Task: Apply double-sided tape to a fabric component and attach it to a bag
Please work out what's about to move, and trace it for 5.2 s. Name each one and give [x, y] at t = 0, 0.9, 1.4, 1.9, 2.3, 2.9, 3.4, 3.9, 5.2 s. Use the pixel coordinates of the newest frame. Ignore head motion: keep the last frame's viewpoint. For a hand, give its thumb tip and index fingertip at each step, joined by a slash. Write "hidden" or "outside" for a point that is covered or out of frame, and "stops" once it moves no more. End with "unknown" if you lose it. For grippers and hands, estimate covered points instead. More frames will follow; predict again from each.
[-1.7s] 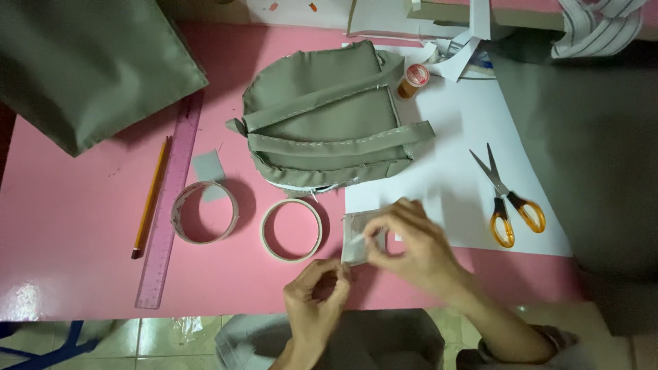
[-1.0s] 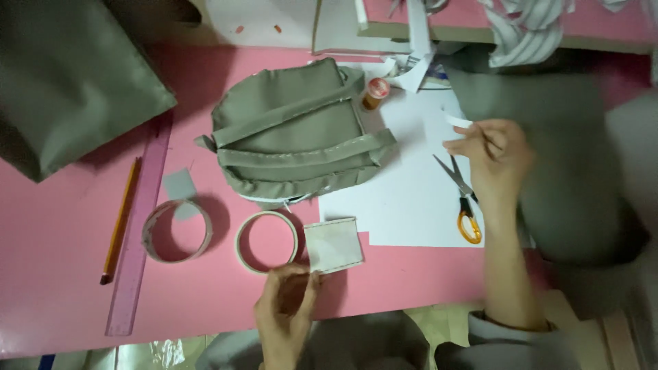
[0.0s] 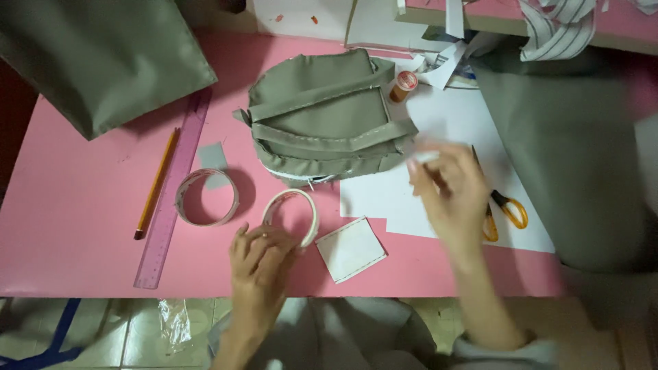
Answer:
thin white double-sided tape roll: [290, 219] [324, 233] [318, 225] [301, 252] [268, 223] stops
white strip of tape with backing: hidden [375, 240] [383, 234] [390, 230] [394, 226] [379, 246] [376, 247] [375, 247] [377, 242]
left hand: [294, 248]/[298, 240] [347, 253]/[336, 248] [345, 250]/[340, 254] [322, 288]/[322, 282] [297, 262]/[301, 236] [361, 276]/[353, 222] [360, 271]/[353, 223] [360, 275]/[368, 228] [359, 275]/[380, 240]
right hand: [401, 176]/[406, 164] [394, 237]/[414, 202] [362, 248]/[365, 242] [431, 218]/[416, 215] [394, 233]/[390, 214] [381, 253]/[386, 213] [374, 244]/[389, 235] [373, 244]/[395, 240] [389, 248]/[398, 247]

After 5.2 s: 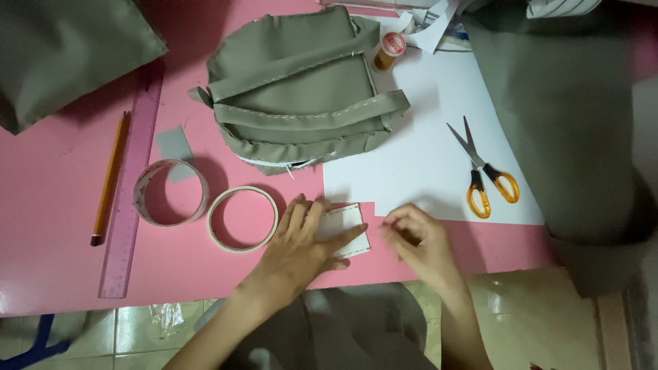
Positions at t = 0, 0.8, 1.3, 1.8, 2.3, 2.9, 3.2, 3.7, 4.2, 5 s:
small stitched fabric square: [342, 231] [339, 210] [338, 198] [316, 223] [309, 205] [301, 201] [300, 198] [310, 190] [304, 199] [307, 211]
white strip of tape with backing: [364, 228] hidden hidden [348, 215] [338, 195] [333, 191] [334, 189] [358, 199] [447, 62] hidden
left hand: [346, 263]/[366, 226] [340, 260]/[305, 226] [350, 245]/[351, 248] [344, 255]/[344, 248] [338, 235]/[344, 227] [339, 227]/[330, 228] [334, 225]/[326, 239] [337, 226]/[339, 228] [326, 243]/[331, 233] [310, 234]/[320, 220]
right hand: [377, 234]/[386, 232] [371, 214]/[371, 181] [375, 226]/[395, 211] [354, 249]/[357, 235] [356, 224]/[353, 212] [354, 220]/[351, 213] [350, 220]/[350, 211] [375, 197]/[373, 188] [468, 59]/[461, 66] [317, 246]/[320, 202]

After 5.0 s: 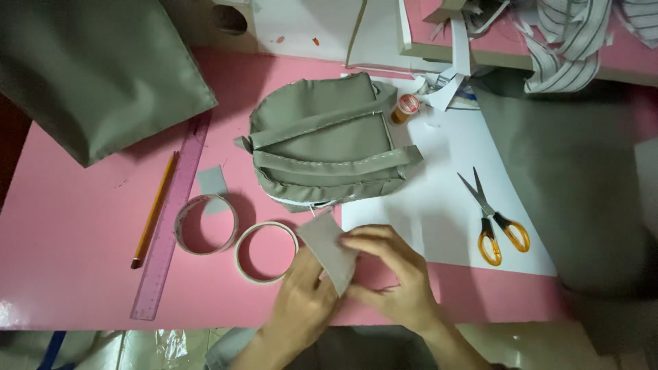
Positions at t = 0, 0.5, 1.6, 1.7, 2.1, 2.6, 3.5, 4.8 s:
small olive green backpack: [327, 140] [327, 140] [384, 143] [389, 147] [336, 113] [330, 75] [331, 73] [322, 77]
small stitched fabric square: [329, 249] [486, 237] [411, 238] [422, 235] [403, 181] [352, 152] [339, 148] [334, 146]
left hand: [329, 270]/[339, 258] [259, 195]/[271, 168] [335, 185]/[357, 174] [347, 246]/[360, 186] [312, 198]/[312, 191] [313, 138]/[310, 123] [306, 136]/[307, 118] [323, 155]/[304, 169]
right hand: [337, 282]/[343, 242] [473, 232]/[495, 210] [406, 237]/[416, 231] [426, 229]/[427, 223] [430, 191]/[422, 157] [386, 157]/[380, 160] [365, 153]/[367, 156] [358, 147]/[360, 166]

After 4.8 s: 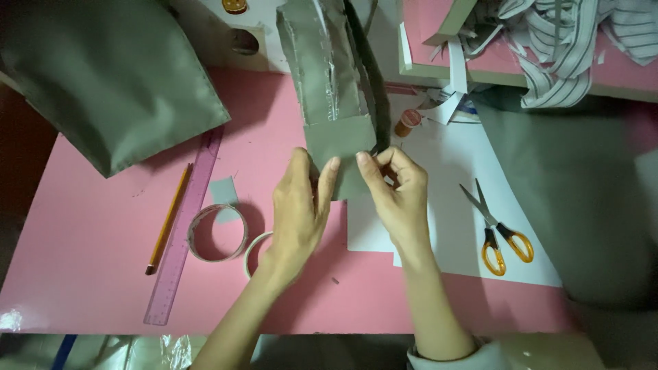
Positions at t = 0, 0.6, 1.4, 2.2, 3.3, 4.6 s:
small olive green backpack: [331, 92] [337, 93] [334, 89] [326, 79] [329, 73] [309, 99]
small stitched fabric square: [342, 156] [334, 163] [336, 166] [339, 148] [341, 143] [372, 140]
left hand: [332, 164]/[315, 177] [309, 155]/[313, 174] [319, 147]/[316, 173] [318, 136]/[316, 148] [328, 130]/[318, 150] [258, 141]/[244, 114]
right hand: [365, 157]/[367, 174] [372, 120]/[359, 154] [361, 130]/[354, 151] [361, 131]/[367, 120] [357, 151]/[359, 152] [379, 157]/[375, 144]

